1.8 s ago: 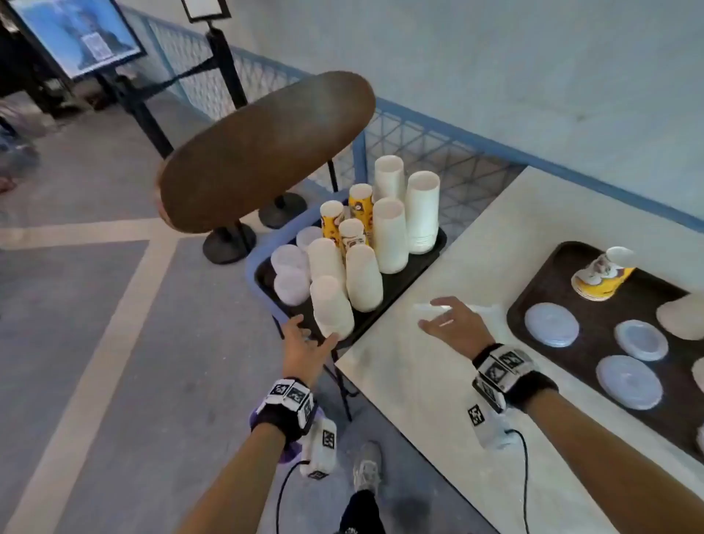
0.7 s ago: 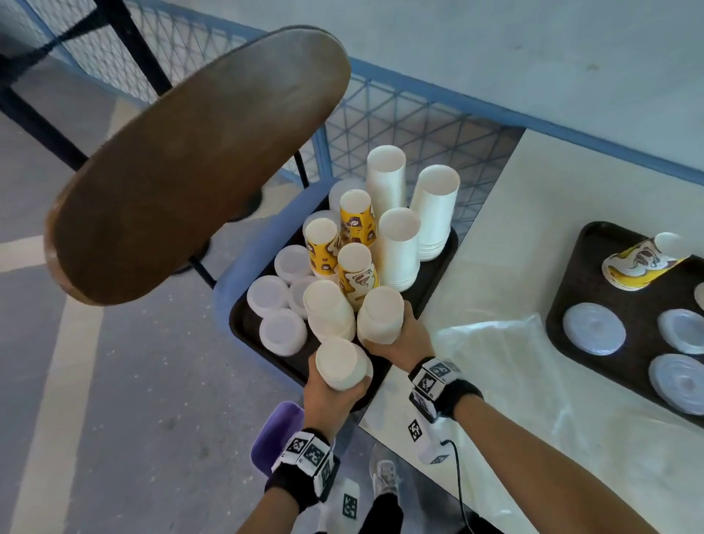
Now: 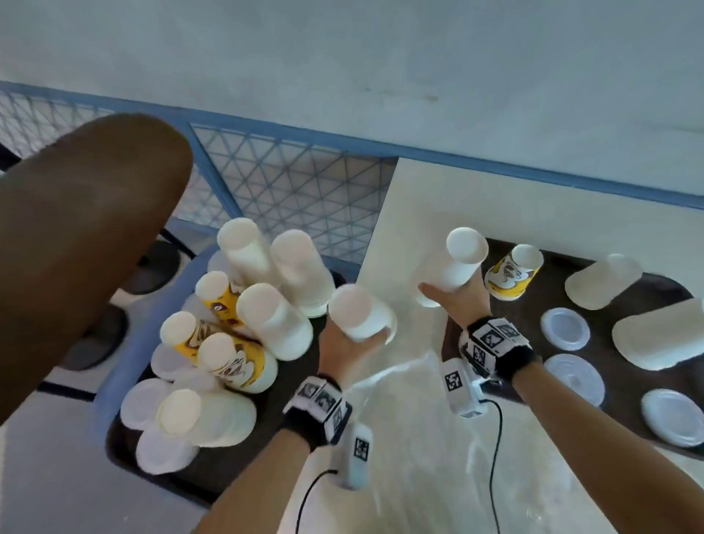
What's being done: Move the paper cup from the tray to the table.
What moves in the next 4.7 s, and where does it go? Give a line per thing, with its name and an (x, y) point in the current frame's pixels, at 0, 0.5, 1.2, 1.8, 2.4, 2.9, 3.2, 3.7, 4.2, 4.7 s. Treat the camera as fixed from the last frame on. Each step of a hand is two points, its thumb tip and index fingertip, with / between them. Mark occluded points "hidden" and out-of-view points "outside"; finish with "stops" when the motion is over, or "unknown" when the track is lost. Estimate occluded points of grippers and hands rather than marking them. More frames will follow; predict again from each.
white paper cup stack: (361, 314) (396, 247) stops
white paper cup stack: (453, 264) (442, 234) stops
white paper cup stack: (206, 418) (206, 418) (206, 418) (206, 412) (206, 456) (211, 459) (269, 422) (384, 281) stops
yellow printed paper cup stack: (238, 362) (238, 362) (238, 362) (233, 362) (245, 381) (262, 388) (381, 340) (435, 275) (436, 280) (432, 281)
left hand: (394, 332)/(355, 301) (414, 261)/(382, 241) (316, 417)/(311, 412) (238, 405)/(186, 403) (250, 449)/(195, 444) (251, 460)/(207, 449) (309, 426)/(265, 404) (411, 300)/(375, 281) (406, 317)/(374, 289) (245, 357)/(212, 357)
right hand: (419, 287)/(457, 261) (423, 255)/(451, 237) (349, 356)/(349, 336) (229, 379)/(239, 331) (236, 416)/(254, 358) (247, 427)/(265, 370) (352, 371)/(375, 344) (409, 295)/(439, 275) (416, 308)/(454, 278) (298, 357)/(310, 316)

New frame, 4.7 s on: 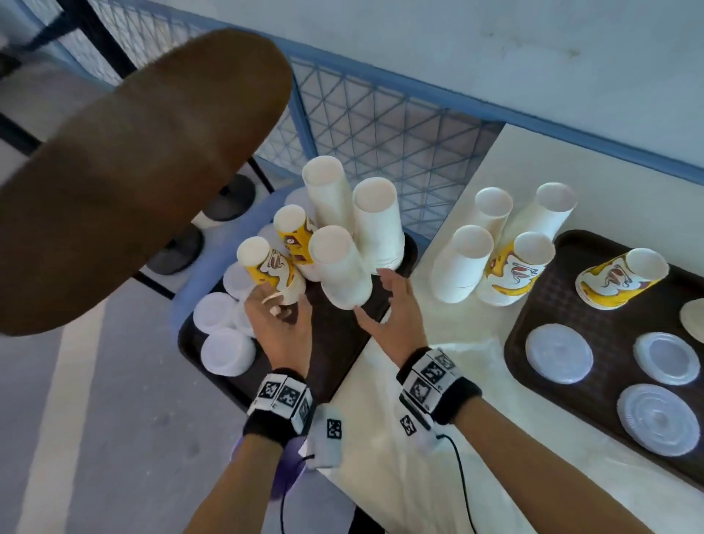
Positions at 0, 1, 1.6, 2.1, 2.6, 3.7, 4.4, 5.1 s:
yellow printed paper cup stack: (269, 270) (297, 343) (301, 339) (313, 319) (419, 299) (425, 297) stops
wide white paper cup stack: (340, 266) (342, 279) (341, 277) (422, 298) (492, 324) (486, 322) stops
yellow printed paper cup stack: (296, 235) (296, 235) (296, 235) (296, 235) (296, 235) (296, 235) (303, 290) (276, 363)
wide white paper cup stack: (378, 224) (378, 224) (378, 224) (378, 224) (378, 224) (378, 224) (376, 216) (330, 290)
left hand: (303, 295)/(273, 287) (312, 345)/(281, 317) (332, 351)/(294, 330) (346, 336)/(317, 310) (446, 328)/(415, 284) (315, 271)/(274, 253) (322, 296)/(300, 273) (300, 382)/(273, 350)
right hand: (353, 309)/(373, 272) (328, 297)/(359, 255) (326, 309)/(360, 270) (389, 326)/(433, 290) (454, 344)/(507, 319) (407, 384)/(413, 377) (346, 236)/(416, 223) (306, 305)/(352, 267)

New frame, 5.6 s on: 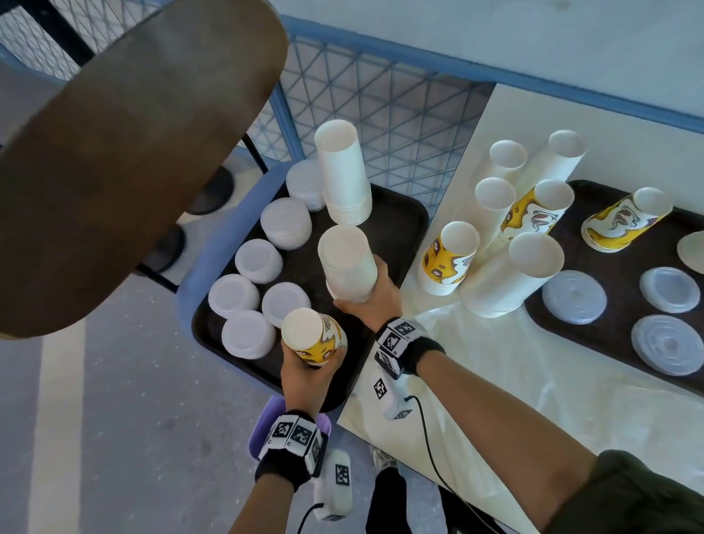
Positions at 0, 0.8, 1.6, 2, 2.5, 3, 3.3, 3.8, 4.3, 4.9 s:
yellow printed paper cup stack: (313, 336) (395, 312) (451, 313) stops
wide white paper cup stack: (348, 263) (534, 349) (538, 335) stops
tall white paper cup stack: (343, 172) (343, 172) (343, 172) (343, 172) (344, 170) (355, 262) (334, 303) (331, 296) (368, 353) (482, 392)
left hand: (344, 348)/(304, 327) (423, 337)/(397, 307) (476, 341)/(432, 296) (383, 284)/(362, 251) (362, 163)/(313, 145) (375, 273)/(340, 239) (365, 327)/(318, 282) (361, 326)/(317, 295) (414, 387)/(383, 349) (498, 428)/(451, 361)
right hand: (334, 300)/(369, 254) (486, 372)/(521, 343) (488, 359)/(534, 328) (486, 366)/(531, 330) (520, 417)/(546, 377) (526, 410)/(539, 391) (514, 423)/(536, 387) (521, 425)/(536, 390) (526, 430)/(546, 384) (532, 436)/(545, 385)

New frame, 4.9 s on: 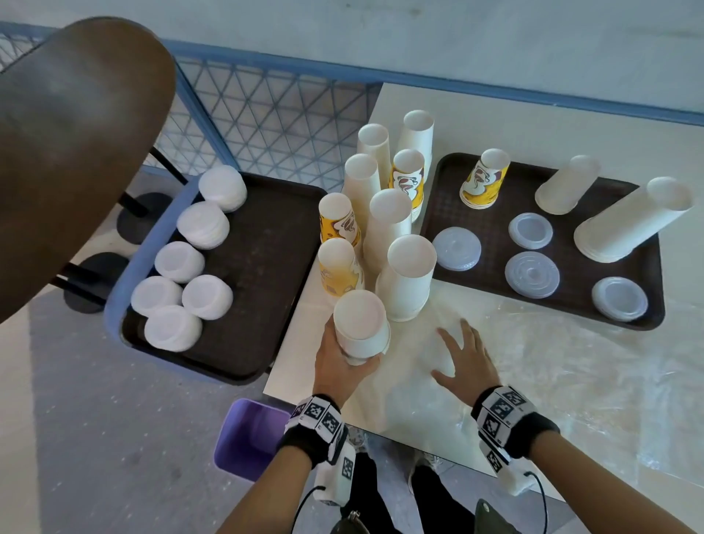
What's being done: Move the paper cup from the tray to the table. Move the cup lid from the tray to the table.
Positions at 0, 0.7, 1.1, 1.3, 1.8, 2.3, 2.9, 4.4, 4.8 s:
stack of plastic cup lids: (173, 328) (173, 328) (170, 327) (174, 323) (200, 324) (209, 325) (109, 263) (660, 379) (673, 380)
stack of plastic cup lids: (207, 297) (207, 297) (192, 297) (199, 295) (239, 288) (245, 295) (155, 220) outside outside
left hand: (384, 357)/(347, 313) (231, 349)/(224, 336) (176, 337)/(151, 323) (189, 329)/(160, 315) (220, 336)/(184, 298) (224, 343)/(198, 307) (140, 255)/(99, 255) (648, 402)/(674, 352) (677, 387)/(686, 331)
right hand: (431, 368)/(439, 324) (257, 389)/(253, 384) (190, 314)/(189, 284) (196, 312)/(194, 275) (231, 312)/(235, 264) (240, 321)/(246, 273) (127, 252)/(173, 189) (674, 406)/outside outside

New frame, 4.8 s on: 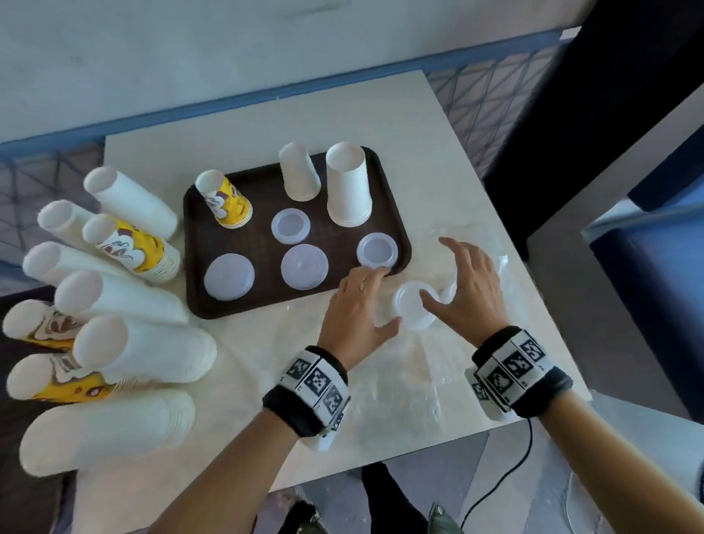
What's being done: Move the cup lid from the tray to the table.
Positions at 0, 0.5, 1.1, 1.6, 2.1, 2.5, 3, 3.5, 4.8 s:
left hand: (399, 321)/(387, 271) outside outside outside outside outside outside outside unknown
right hand: (419, 293)/(439, 241) outside outside outside outside outside outside outside outside

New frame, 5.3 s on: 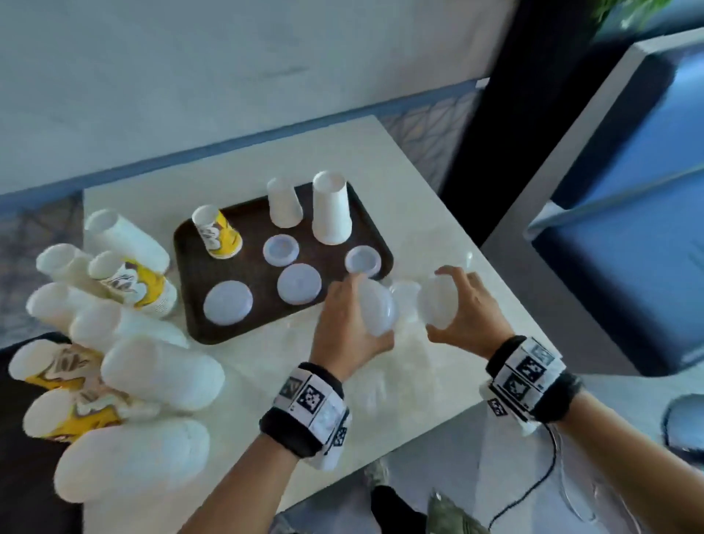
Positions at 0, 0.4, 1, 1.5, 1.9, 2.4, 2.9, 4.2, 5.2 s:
stack of plastic cup lids: (375, 306) (432, 349) (444, 344) (444, 344) hidden hidden hidden hidden hidden
stack of plastic cup lids: (438, 301) (467, 340) (470, 333) (476, 319) hidden hidden hidden hidden hidden
left hand: (396, 338)/(367, 277) (434, 376)/(424, 324) (446, 370)/(431, 322) (437, 352)/(418, 308) (77, 333)/(52, 304) outside outside outside outside
right hand: (426, 330)/(437, 275) (456, 364)/(468, 320) (460, 356)/(474, 311) (450, 313)/(459, 284) (118, 308)/(111, 288) outside outside outside outside

